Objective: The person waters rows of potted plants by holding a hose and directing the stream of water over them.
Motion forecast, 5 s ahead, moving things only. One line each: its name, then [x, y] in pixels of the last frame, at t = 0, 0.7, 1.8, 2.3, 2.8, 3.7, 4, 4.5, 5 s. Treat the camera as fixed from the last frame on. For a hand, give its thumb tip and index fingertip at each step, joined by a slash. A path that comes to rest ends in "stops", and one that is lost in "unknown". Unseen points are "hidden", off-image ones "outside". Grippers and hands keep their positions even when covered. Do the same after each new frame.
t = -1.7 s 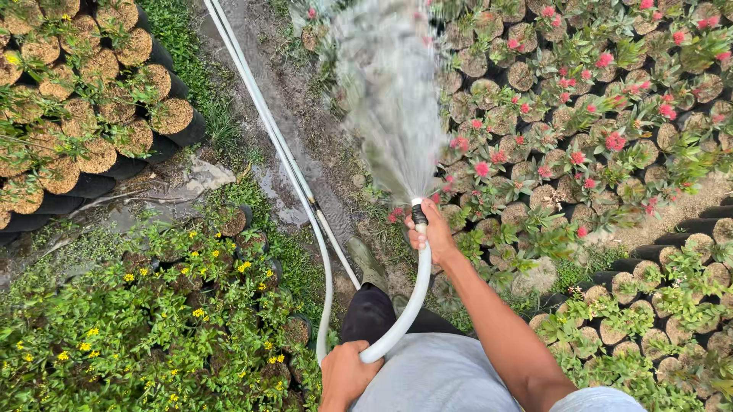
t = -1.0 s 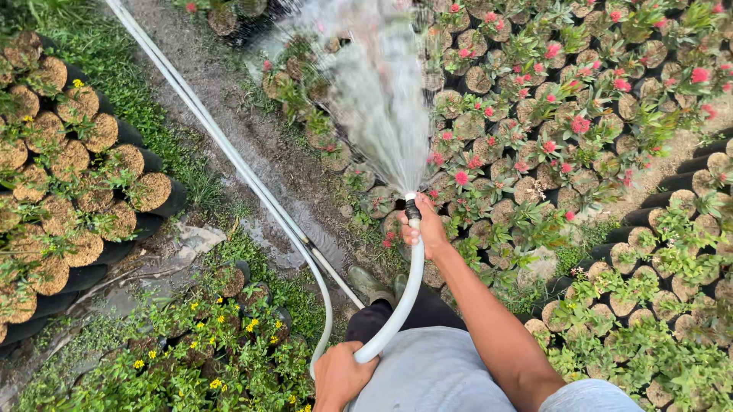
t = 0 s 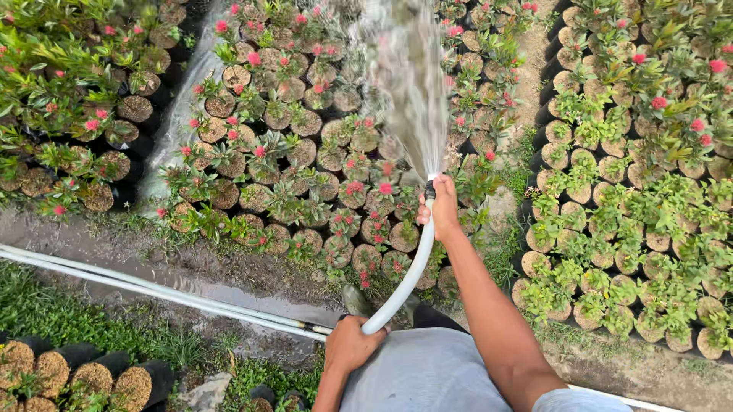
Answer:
white garden hose with spray nozzle: [413, 275] [381, 250] [382, 257] [403, 263] [433, 271] [466, 284] [474, 286] [481, 292] [488, 298]
left hand: [387, 331]/[372, 331] [354, 304]/[338, 306] [353, 315]/[338, 317] [371, 320]/[354, 319] [395, 330]/[381, 324] [429, 338]/[408, 333] [434, 337]/[415, 332] [437, 341]/[418, 335] [441, 348]/[422, 339]
right hand: [436, 180]/[434, 180] [417, 153]/[415, 151] [418, 162]/[415, 160] [440, 169]/[439, 165] [473, 178]/[471, 174] [512, 195]/[510, 190] [523, 197]/[520, 193] [534, 207]/[533, 203] [543, 216]/[540, 212]

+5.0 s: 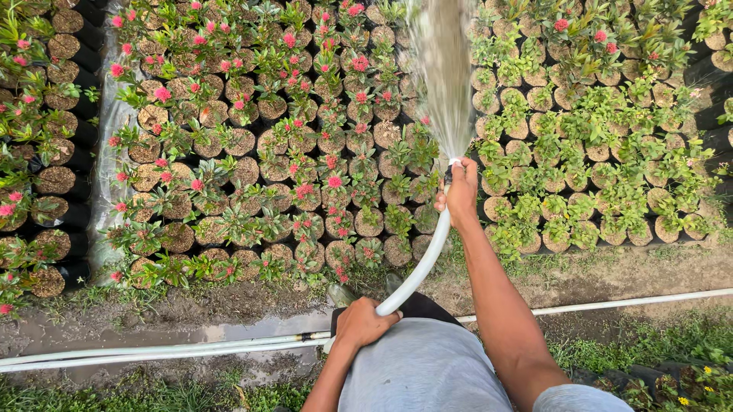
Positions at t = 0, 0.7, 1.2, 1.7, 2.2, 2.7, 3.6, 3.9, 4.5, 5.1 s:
white garden hose with spray nozzle: [429, 259] [429, 264] [423, 262] [413, 263] [402, 263] [394, 264] [390, 271] [392, 276] [394, 288] [391, 267]
left hand: [398, 319]/[383, 316] [397, 324]/[379, 324] [394, 323]/[378, 321] [388, 324]/[373, 323] [383, 328]/[368, 329] [380, 330]/[367, 331] [385, 338]/[370, 340] [388, 344]/[374, 348] [393, 356]/[380, 362] [390, 330]/[376, 340]
right hand: [457, 166]/[454, 163] [454, 175]/[452, 174] [446, 169]/[443, 166] [428, 166]/[426, 163] [408, 164]/[405, 161] [392, 164]/[389, 161] [379, 175]/[376, 173] [377, 184]/[375, 183] [373, 201]/[370, 199] [376, 171]/[373, 169]

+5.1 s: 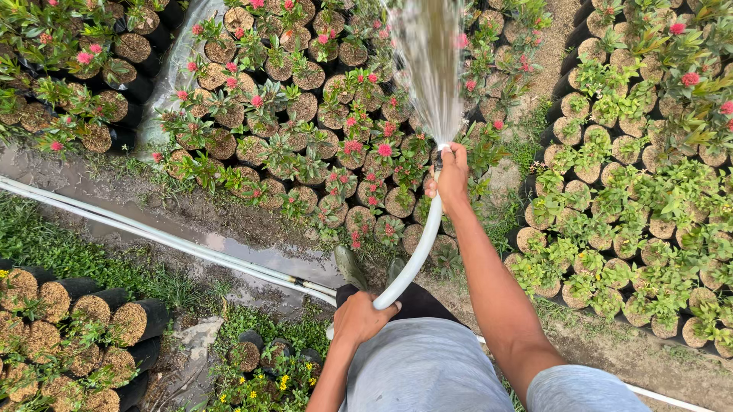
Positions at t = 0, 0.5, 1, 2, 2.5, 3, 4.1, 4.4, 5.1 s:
white garden hose with spray nozzle: [421, 251] [438, 265] [460, 286] [448, 267] [458, 268] [517, 288] [575, 295] [568, 301] [567, 311]
left hand: [398, 308]/[379, 312] [414, 324]/[397, 322] [425, 343]/[408, 337] [406, 315]/[392, 309] [425, 321]/[410, 317] [490, 350]/[470, 345] [540, 346]/[515, 339] [527, 350]/[505, 339] [524, 362]/[499, 348]
right hand: [446, 151]/[444, 148] [459, 168]/[456, 165] [484, 196]/[482, 191] [489, 172]/[487, 167] [484, 167]/[480, 162] [522, 194]/[517, 189] [611, 197]/[604, 195] [609, 209]/[605, 207] [605, 228]/[603, 226]

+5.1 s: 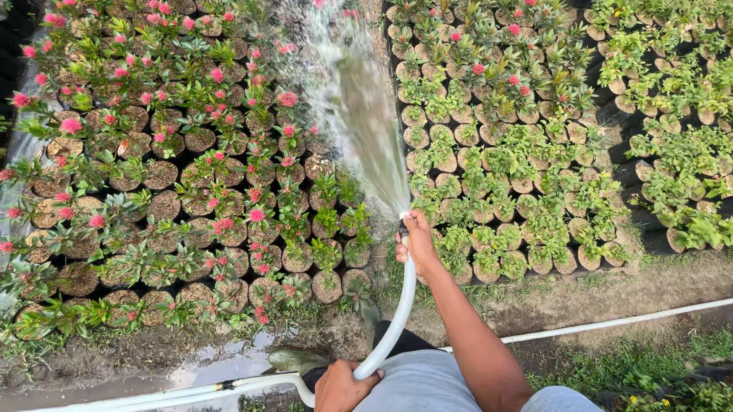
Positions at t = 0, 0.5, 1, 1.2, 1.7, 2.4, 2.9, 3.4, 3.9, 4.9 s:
white garden hose with spray nozzle: [404, 307] [395, 315] [392, 310] [391, 307] [399, 292] [398, 292] [399, 296] [404, 310] [395, 312] [383, 318]
left hand: [382, 377]/[365, 373] [374, 381]/[360, 375] [372, 377]/[358, 377] [372, 374]/[358, 375] [371, 357]/[358, 355] [374, 356]/[358, 356] [376, 361]/[362, 360] [378, 375]/[365, 372] [372, 378]/[358, 375] [363, 386]/[351, 384]
right hand: [406, 219]/[405, 218] [400, 229]/[397, 227] [397, 219]/[395, 219] [395, 216]/[393, 215] [408, 204]/[408, 203] [414, 196]/[415, 192] [416, 197]/[417, 195] [418, 215]/[419, 212] [410, 213]/[411, 210] [399, 214]/[400, 211]

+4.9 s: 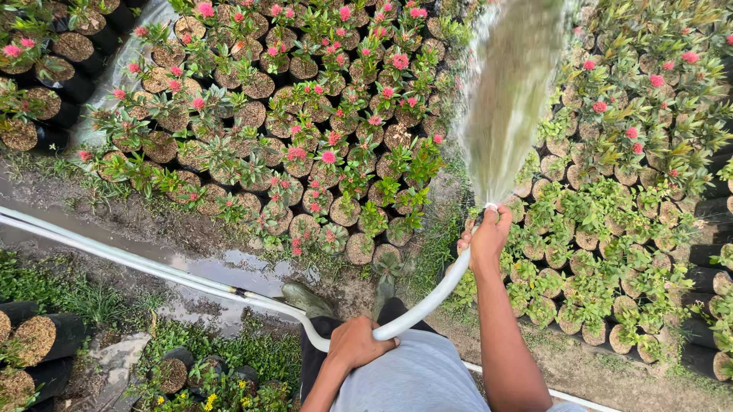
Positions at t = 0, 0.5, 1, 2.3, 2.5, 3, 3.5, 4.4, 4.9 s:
white garden hose with spray nozzle: [436, 296] [417, 303] [410, 300] [367, 294] [351, 291] [299, 278] [273, 262] [256, 288] [271, 276]
left hand: [396, 346]/[382, 339] [379, 352]/[370, 343] [378, 352]/[366, 345] [330, 349]/[319, 346] [315, 346]/[307, 342] [261, 336]/[257, 334] [233, 326]/[232, 327] [223, 356]/[221, 358] [235, 338]/[234, 340]
right hand: [492, 210]/[491, 208] [455, 219]/[456, 216] [448, 211]/[448, 209] [409, 199]/[408, 196] [395, 193]/[394, 189] [342, 174]/[342, 171] [309, 158]/[311, 157] [267, 197]/[267, 198] [295, 177]/[292, 175]

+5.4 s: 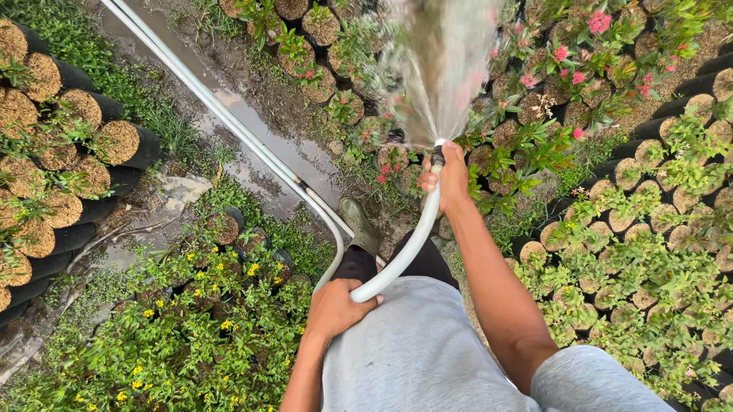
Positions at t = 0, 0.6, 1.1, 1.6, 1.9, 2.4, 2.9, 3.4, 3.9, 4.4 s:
white garden hose with spray nozzle: [413, 244] [457, 291] [559, 333] [589, 397] outside outside outside outside outside outside
left hand: [382, 302]/[368, 297] [440, 345]/[421, 345] [540, 384]/[523, 382] outside outside outside outside outside outside outside
right hand: [447, 147]/[442, 145] [475, 185]/[470, 184] [571, 229]/[565, 226] [608, 299]/[602, 296] [649, 356]/[641, 356] outside outside outside outside outside

